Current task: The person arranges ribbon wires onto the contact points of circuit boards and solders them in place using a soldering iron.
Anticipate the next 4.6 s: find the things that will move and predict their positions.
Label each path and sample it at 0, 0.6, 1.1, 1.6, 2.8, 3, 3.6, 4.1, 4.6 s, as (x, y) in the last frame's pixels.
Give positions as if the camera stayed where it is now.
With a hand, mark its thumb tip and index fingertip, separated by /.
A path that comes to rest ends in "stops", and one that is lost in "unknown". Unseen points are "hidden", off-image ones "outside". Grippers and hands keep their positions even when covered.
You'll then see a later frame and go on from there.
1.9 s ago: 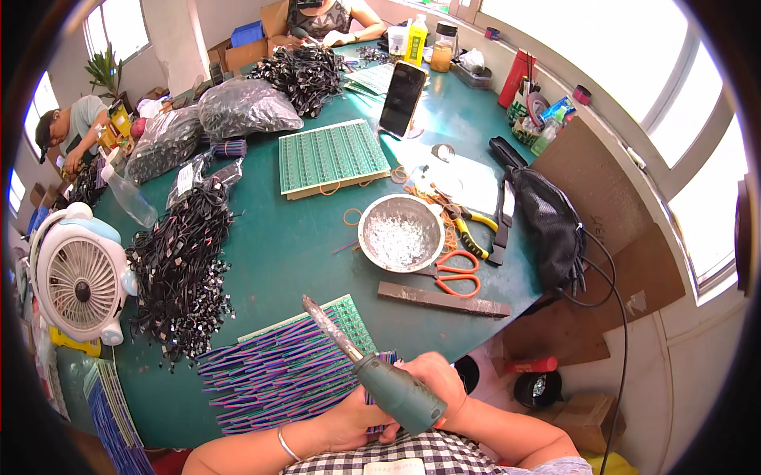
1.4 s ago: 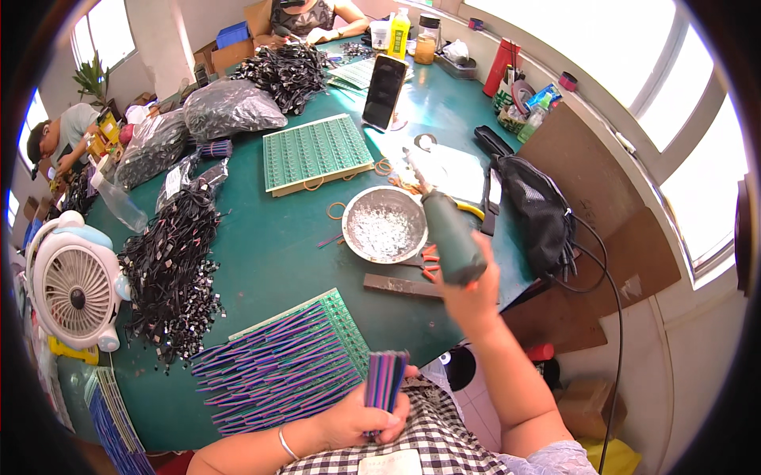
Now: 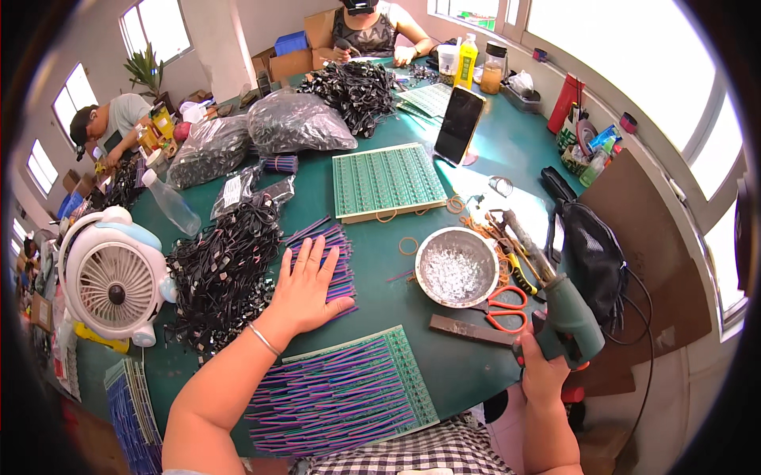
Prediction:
green soldering gun: (565, 304) (562, 324) (557, 329) (547, 336) (476, 363) (473, 368) (474, 371) (456, 391) (523, 449)
large bundle of ribbon wires: (325, 268) (325, 280) stops
small bunch of ribbon wires: hidden hidden (322, 241) (291, 310) (407, 414) (411, 414) (405, 421) (416, 432) (401, 437)
left hand: (349, 299)/(331, 247) (338, 255)/(325, 231) (322, 243)/(326, 234) (303, 305)/(300, 282) (422, 419)/(431, 410) (423, 419)/(431, 417) (416, 419)/(422, 406) (402, 422)/(419, 410) (395, 437)/(405, 424)
right hand: (521, 336)/(534, 318) (521, 358)/(537, 334) (515, 365)/(532, 339) (508, 374)/(524, 348) (459, 408)/(447, 376) (454, 412)/(451, 386) (448, 407)/(451, 400) (430, 422)/(432, 407) (496, 467)/(498, 447)

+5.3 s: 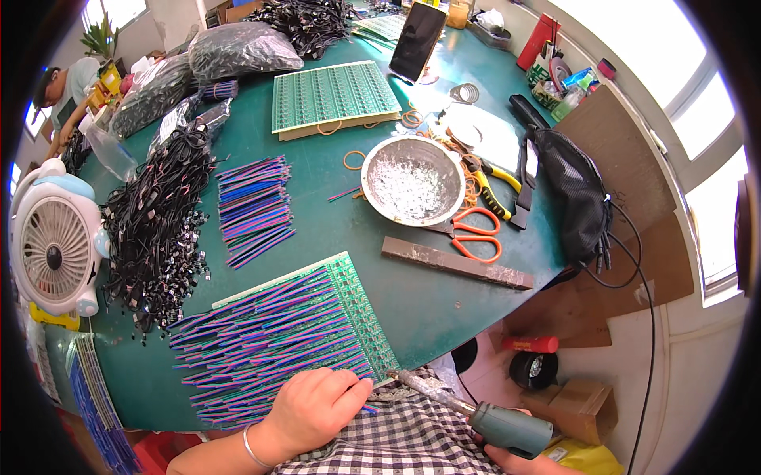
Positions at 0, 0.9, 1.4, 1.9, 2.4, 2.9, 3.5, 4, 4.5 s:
green soldering gun: (493, 424) (482, 427) (484, 427) (480, 428) (482, 428) (490, 427) (484, 426) (515, 358) (491, 330)
small bunch of ribbon wires: (367, 408) (370, 407) (371, 407) (369, 409) (370, 409) (370, 411) (367, 409) (219, 313) (251, 285)
left hand: (355, 398)/(365, 385) (356, 396)/(365, 385) (356, 396)/(365, 385) (358, 398)/(366, 386) (357, 398)/(365, 388) (355, 399)/(365, 387) (350, 398)/(362, 386) (235, 318)/(226, 302) (284, 316)/(249, 282)
right hand: (478, 441)/(488, 416) (471, 442)/(475, 420) (472, 445)/(481, 418) (469, 446)/(477, 418) (471, 447)/(482, 417) (473, 450)/(483, 413) (470, 450)/(484, 415) (489, 394)/(484, 362) (477, 366)/(463, 329)

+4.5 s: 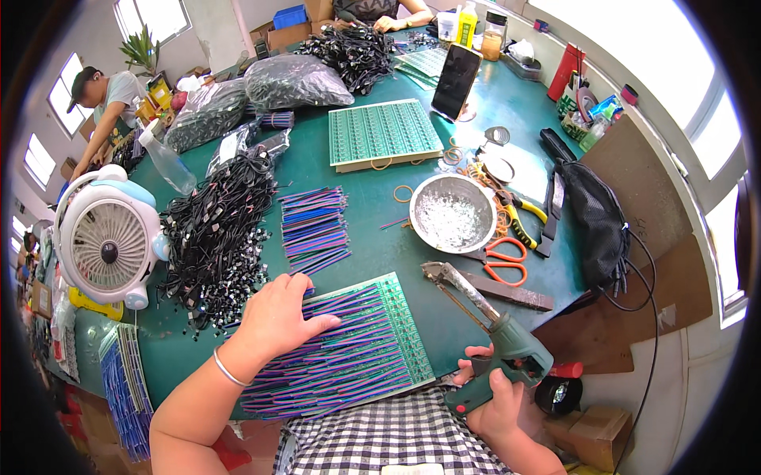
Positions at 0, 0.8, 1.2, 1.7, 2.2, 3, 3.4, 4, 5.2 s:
green soldering gun: (511, 342) (509, 339) (523, 305) (518, 298) (541, 305) (545, 293) (547, 291) (544, 288) (557, 279)
small bunch of ribbon wires: (307, 294) hidden hidden hidden hidden (344, 131) (233, 186) (324, 424) (157, 359)
green circuit board with ribbon wires: (339, 347) (318, 363) (141, 389) (132, 389) (120, 381) stops
bare green circuit board: (382, 132) (382, 132) (382, 132) (382, 132) (382, 132) (388, 113) (340, 118) (361, 341) (377, 330)
left hand: (334, 323)/(304, 292) (302, 322)/(293, 326) (97, 372)/(100, 376) (96, 374)/(93, 382) (88, 302)/(82, 289) (341, 139)/(349, 122) (245, 167)/(262, 137) (325, 416)/(327, 396) (162, 354)/(153, 341)
right hand: (497, 372)/(489, 342) (494, 369)/(488, 339) (514, 334)/(507, 309) (506, 324)/(501, 300) (525, 332)/(517, 305) (532, 324)/(525, 292) (532, 318)/(527, 289) (529, 316)/(524, 284) (547, 302)/(535, 281)

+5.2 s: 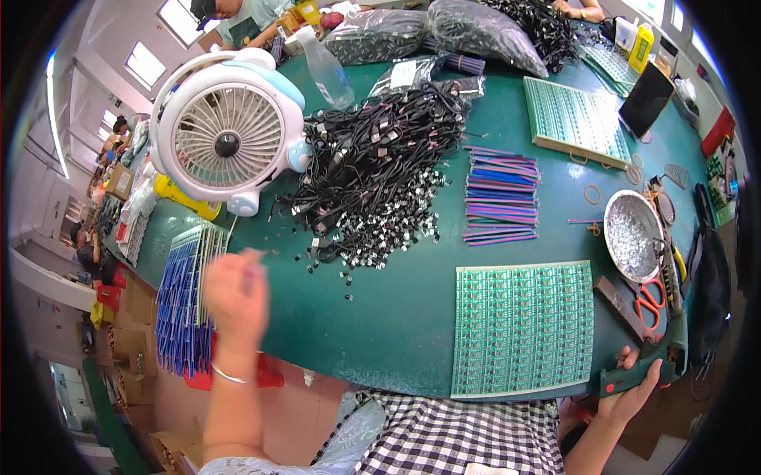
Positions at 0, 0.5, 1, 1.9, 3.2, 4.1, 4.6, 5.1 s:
green soldering gun: (673, 338) (674, 336) (673, 339) (674, 339) (663, 336) (558, 327) (531, 338) (537, 333)
small bunch of ribbon wires: (249, 280) hidden hidden hidden (456, 373) (482, 364) (490, 372) (492, 369)
green circuit board with ribbon wires: (187, 299) (198, 289) (200, 291) (196, 293) stops
left hand: (258, 275)/(252, 259) (197, 267)/(181, 245) (191, 261)/(193, 230) (207, 258)/(207, 257) (461, 376)/(480, 370) (487, 371)/(493, 361) (493, 382)/(494, 372) (495, 379)/(495, 362)
right hand: (658, 357)/(656, 332) (657, 357)/(656, 329) (658, 358)/(656, 329) (656, 359)/(655, 329) (647, 361)/(649, 333) (529, 367)/(529, 345) (510, 372)/(520, 352) (512, 378)/(521, 354)

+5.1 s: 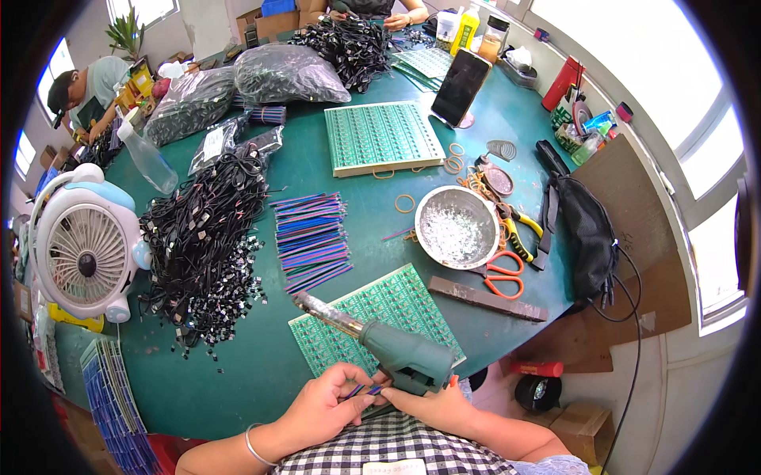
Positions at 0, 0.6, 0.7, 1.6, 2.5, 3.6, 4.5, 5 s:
green soldering gun: (390, 348) (407, 349) (407, 348) (500, 311) (452, 327) (441, 336) (422, 371) (408, 373)
small bunch of ribbon wires: (363, 391) (374, 390) (375, 390) hidden (330, 364) (289, 354) (295, 348) (297, 348)
left hand: (370, 397)/(365, 384) (375, 398)/(382, 379) (373, 399)/(381, 379) (327, 374)/(337, 364) (332, 372)/(347, 365) (304, 358)/(300, 346) (289, 347)/(292, 339) (289, 348)/(291, 339)
right hand: (384, 392)/(384, 370) (390, 387)/(399, 355) (391, 385)/(400, 355) (439, 352)/(460, 321) (431, 376)/(427, 360) (430, 382)/(426, 354) (413, 397)/(414, 387) (406, 395)/(407, 373)

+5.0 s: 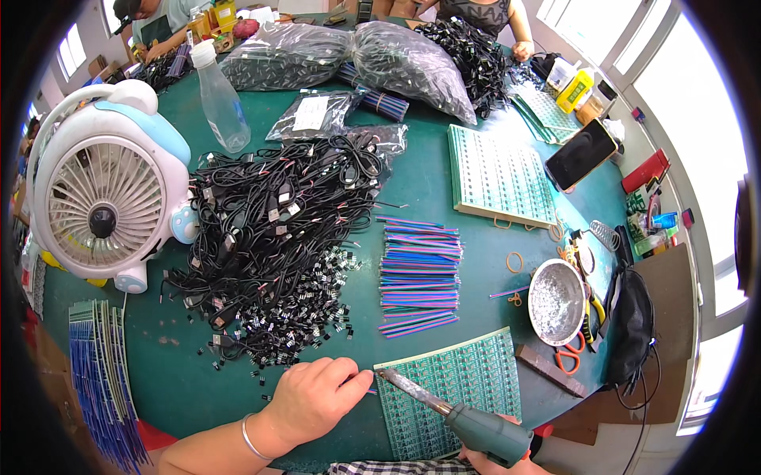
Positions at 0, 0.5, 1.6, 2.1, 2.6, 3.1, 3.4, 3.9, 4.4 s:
green soldering gun: (473, 429) (478, 428) (478, 430) (473, 430) (497, 423) (492, 426) (481, 430) (472, 430) (478, 432)

